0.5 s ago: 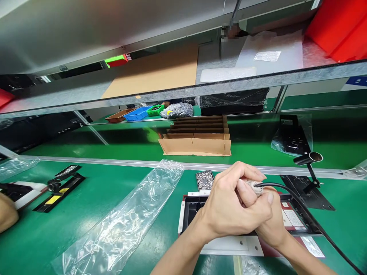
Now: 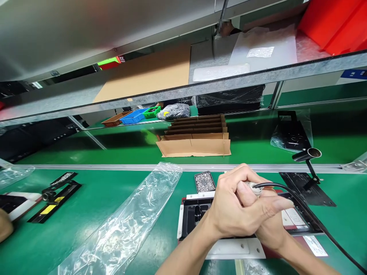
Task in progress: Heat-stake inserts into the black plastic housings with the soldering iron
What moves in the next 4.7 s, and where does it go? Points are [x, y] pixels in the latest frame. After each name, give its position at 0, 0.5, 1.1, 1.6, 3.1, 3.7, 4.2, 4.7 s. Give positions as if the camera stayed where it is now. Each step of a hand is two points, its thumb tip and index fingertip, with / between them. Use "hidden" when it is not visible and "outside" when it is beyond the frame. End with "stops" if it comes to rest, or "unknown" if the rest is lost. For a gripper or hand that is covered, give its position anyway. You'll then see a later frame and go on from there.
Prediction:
left hand: [304, 205]/[266, 192] [299, 197]/[261, 191] [269, 182]/[259, 189] [270, 185]/[264, 193] [271, 187]/[259, 199] [283, 196]/[260, 199] [262, 181]/[255, 196] [263, 184]/[266, 194]

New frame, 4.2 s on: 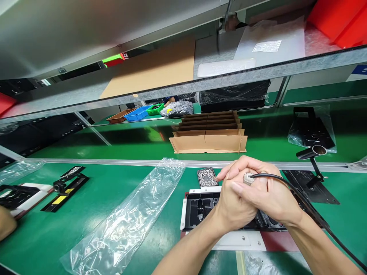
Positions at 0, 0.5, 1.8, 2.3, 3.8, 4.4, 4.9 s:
left hand: [265, 176]/[258, 191] [266, 178]/[269, 189] [265, 183]/[268, 193] [265, 184]/[273, 196] [267, 188]/[273, 191] [270, 185]/[280, 188] [266, 184]/[276, 192]
right hand: [229, 183]/[229, 181] [233, 176]/[230, 183] [230, 178]/[229, 182] [234, 180]/[228, 183] [237, 183]/[230, 184] stops

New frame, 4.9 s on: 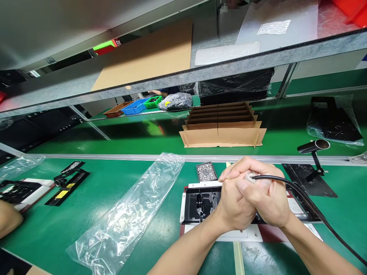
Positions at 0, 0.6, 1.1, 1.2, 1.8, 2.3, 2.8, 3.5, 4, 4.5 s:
left hand: [266, 181]/[276, 188] [268, 182]/[275, 182] [267, 182]/[271, 185] [266, 182]/[269, 188] [267, 181]/[272, 184] [265, 182]/[268, 189] [267, 181]/[272, 184] [267, 183]/[266, 191] [266, 183]/[265, 193] [266, 181]/[269, 186]

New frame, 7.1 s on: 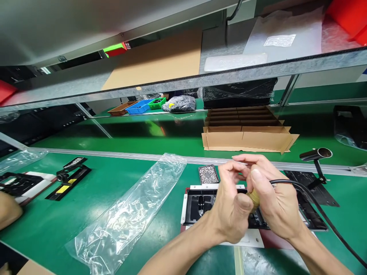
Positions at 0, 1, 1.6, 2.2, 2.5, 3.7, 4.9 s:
corded soldering iron with yellow handle: [254, 197] [248, 199] [248, 198] [245, 198] [248, 198] [256, 176] [243, 178]
left hand: [245, 199]/[245, 171] [188, 193]/[192, 198] [197, 202]/[200, 203] [212, 220]/[209, 202] [211, 219]/[209, 202] [204, 212]/[208, 203] [203, 211]/[208, 203]
right hand: [252, 168]/[238, 181] [251, 170]/[257, 201] [252, 169]/[256, 200] [249, 170]/[254, 201] [244, 173]/[262, 202] [259, 145]/[269, 172] [239, 154]/[252, 182]

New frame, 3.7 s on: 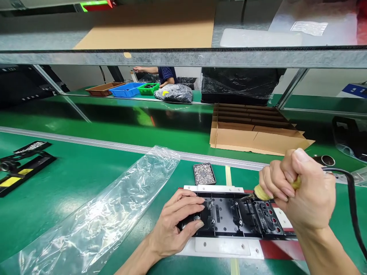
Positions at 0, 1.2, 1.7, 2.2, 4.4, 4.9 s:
corded soldering iron with yellow handle: [279, 187] [263, 188] [266, 184] [264, 183] hidden [260, 187]
left hand: [201, 220]/[206, 209] [201, 219]/[206, 210] [200, 218]/[205, 209] [200, 217]/[205, 210] [183, 232]/[194, 213] [190, 244]/[199, 207]
right hand: [290, 148]/[294, 183] [260, 157]/[271, 193] [257, 158]/[265, 192] [257, 154]/[269, 187] unknown

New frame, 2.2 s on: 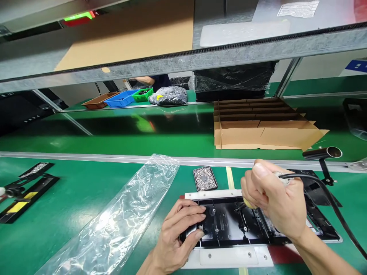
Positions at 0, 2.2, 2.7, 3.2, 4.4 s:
corded soldering iron with yellow handle: [261, 192] hidden [258, 196] [258, 196] [255, 198]
left hand: [201, 229]/[206, 219] [185, 246]/[196, 223] [191, 261]/[200, 217] [193, 260]/[200, 215] [194, 257]/[201, 217]

